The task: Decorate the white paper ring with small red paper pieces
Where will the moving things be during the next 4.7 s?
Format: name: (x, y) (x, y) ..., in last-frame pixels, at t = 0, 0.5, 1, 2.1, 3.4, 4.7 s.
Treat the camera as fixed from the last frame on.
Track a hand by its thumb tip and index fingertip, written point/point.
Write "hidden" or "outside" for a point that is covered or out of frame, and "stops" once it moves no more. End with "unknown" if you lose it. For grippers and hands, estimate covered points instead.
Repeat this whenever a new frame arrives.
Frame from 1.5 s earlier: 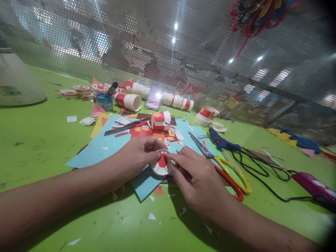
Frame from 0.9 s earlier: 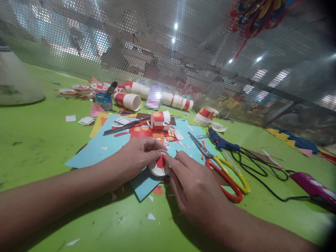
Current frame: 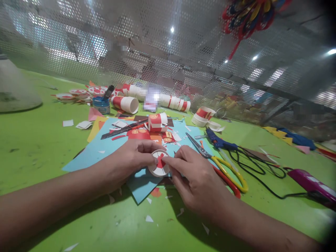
white paper ring with red hexagon center: (159, 164) (160, 164) (163, 173) (162, 179) (161, 178) (159, 175)
small red paper piece: (162, 155) (165, 160) (167, 164) (167, 171) (166, 170) (164, 168)
left hand: (164, 166)/(166, 161) (165, 165)/(169, 158) (170, 165)/(178, 159) (171, 168)/(179, 168) stops
right hand: (173, 169)/(164, 171) (174, 167)/(165, 171) (173, 165)/(176, 167) (173, 170)/(177, 181) (174, 170)/(174, 179) (170, 171)/(172, 178)

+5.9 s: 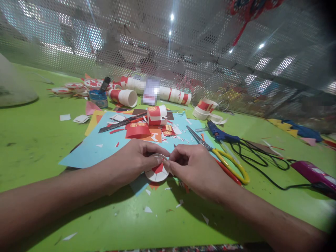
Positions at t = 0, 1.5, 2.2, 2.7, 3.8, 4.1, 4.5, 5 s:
left hand: (171, 162)/(173, 160) (157, 170)/(173, 144) (158, 169)/(173, 144) (158, 168)/(172, 141) (167, 161)/(174, 141) (165, 160)/(171, 140) stops
right hand: (167, 162)/(171, 171) (166, 159)/(172, 164) (165, 159)/(171, 165) (164, 157)/(172, 164) (164, 156)/(170, 163) (164, 156)/(169, 162) (168, 156)/(166, 162) (168, 156)/(170, 155)

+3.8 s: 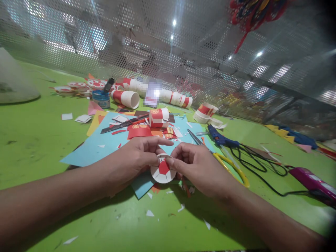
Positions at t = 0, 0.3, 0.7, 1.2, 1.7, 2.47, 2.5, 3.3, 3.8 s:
white paper ring with red hexagon center: (163, 169) (163, 168) (163, 166) (163, 168) (163, 175) stops
small red paper piece: hidden hidden (166, 157) (166, 159) (167, 166) stops
left hand: (170, 164)/(177, 144) (168, 163)/(173, 143) (165, 162)/(171, 142) (167, 162)/(173, 143) (167, 172)/(174, 148) (166, 172)/(174, 151) (166, 172)/(174, 151) (168, 171)/(173, 149) (166, 172)/(173, 152)
right hand: (166, 159)/(172, 166) (166, 159)/(171, 165) (170, 159)/(168, 165) (171, 159)/(172, 158) (176, 166)/(178, 176) (179, 169)/(181, 183) (179, 169)/(181, 183) (175, 166)/(179, 181) (175, 167)/(176, 180)

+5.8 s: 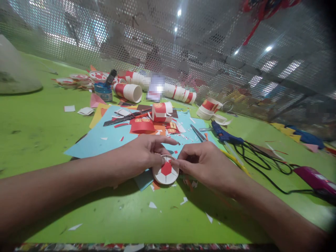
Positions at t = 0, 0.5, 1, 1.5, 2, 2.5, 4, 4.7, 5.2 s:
white paper ring with red hexagon center: (166, 169) (164, 169) (165, 169) (167, 163) (163, 161) (161, 160) (164, 139) (167, 140) (167, 141)
small red paper piece: hidden (169, 161) hidden hidden hidden (167, 154) (172, 141) (175, 143) (175, 143)
left hand: (170, 164)/(176, 143) (167, 166)/(176, 143) (167, 165)/(176, 140) (177, 164)/(181, 137) (178, 171)/(182, 140) (174, 168)/(176, 136) (176, 144)/(174, 138) stops
right hand: (171, 162)/(181, 174) (174, 162)/(181, 172) (172, 157)/(183, 172) (171, 151)/(179, 167) (167, 150)/(178, 167) (190, 132)/(190, 146) (181, 141)/(182, 148) (191, 132)/(198, 146) (196, 129)/(195, 133)

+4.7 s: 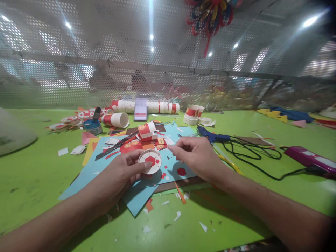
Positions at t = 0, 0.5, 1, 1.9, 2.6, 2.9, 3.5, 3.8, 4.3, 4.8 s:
white paper ring with red hexagon center: (150, 162) (151, 161) (149, 163) (143, 158) (145, 162) (146, 162) (148, 161) (146, 160) (148, 162) (147, 164)
blue hot glue gun: (209, 136) (209, 136) (209, 136) (209, 136) (203, 133) (207, 135) (220, 117) (204, 132) (188, 149) (185, 150)
small red paper piece: (157, 162) (158, 162) (156, 163) (150, 157) (152, 161) (152, 160) (154, 161) (153, 161) (154, 163) (153, 165)
left hand: (159, 163)/(159, 159) (159, 163)/(159, 157) (158, 162)/(157, 155) (154, 156)/(152, 153) (156, 159)/(154, 155) (153, 161)/(149, 150) (152, 161)/(152, 151) (152, 160)/(152, 150) (155, 161)/(153, 154) (156, 161)/(153, 156)
right hand: (170, 148)/(178, 159) (177, 142)/(177, 146) (182, 139)/(182, 143) (173, 161)/(173, 166) (204, 131)/(204, 128) (211, 139)/(207, 135) (217, 125)/(217, 126) (203, 145)/(198, 142) (190, 160)/(190, 167) (185, 161)/(192, 169)

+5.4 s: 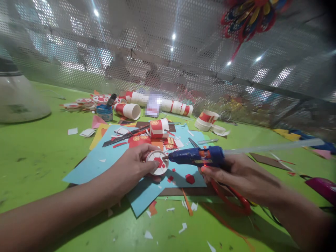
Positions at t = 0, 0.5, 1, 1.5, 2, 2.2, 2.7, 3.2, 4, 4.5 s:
blue hot glue gun: (200, 157) (199, 159) (200, 161) (200, 166) (228, 139) (220, 138) (214, 145) (217, 152) stops
right hand: (202, 170)/(209, 181) (204, 173)/(215, 183) (203, 174)/(212, 184) (206, 176)/(210, 185) (223, 151)/(223, 159) (215, 146)/(216, 144) (220, 153)/(212, 146) (205, 149)/(201, 150) (176, 168)/(175, 173) (178, 166)/(176, 171)

